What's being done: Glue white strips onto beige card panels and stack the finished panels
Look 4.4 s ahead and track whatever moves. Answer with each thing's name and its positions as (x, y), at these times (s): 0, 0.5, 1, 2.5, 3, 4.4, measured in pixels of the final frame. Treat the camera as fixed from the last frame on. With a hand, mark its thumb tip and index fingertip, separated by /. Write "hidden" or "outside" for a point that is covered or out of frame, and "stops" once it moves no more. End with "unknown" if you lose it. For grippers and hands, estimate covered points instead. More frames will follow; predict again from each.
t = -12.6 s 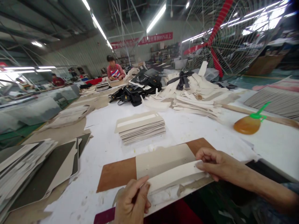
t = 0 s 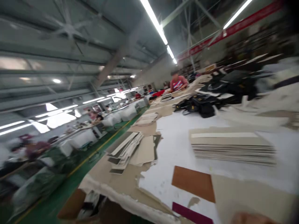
amber glue bottle with green nozzle: hidden hidden hidden outside outside (291, 197)

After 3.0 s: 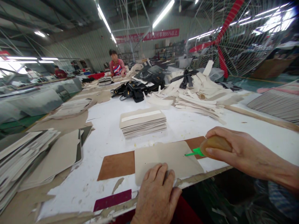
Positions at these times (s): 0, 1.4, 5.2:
amber glue bottle with green nozzle: (214, 146) (168, 152) hidden
left hand: (178, 188)/(175, 173) (185, 191)/(175, 177) unknown
right hand: (203, 146)/(206, 144) (163, 152)/(167, 148) (164, 107)/(166, 106)

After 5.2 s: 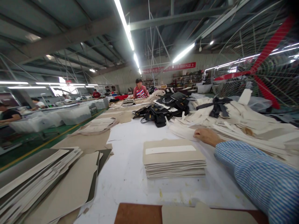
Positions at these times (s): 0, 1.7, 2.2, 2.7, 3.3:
white strip: (184, 131) (186, 126) outside outside outside
right hand: (192, 137)/(194, 135) (192, 131)/(195, 130) outside outside outside

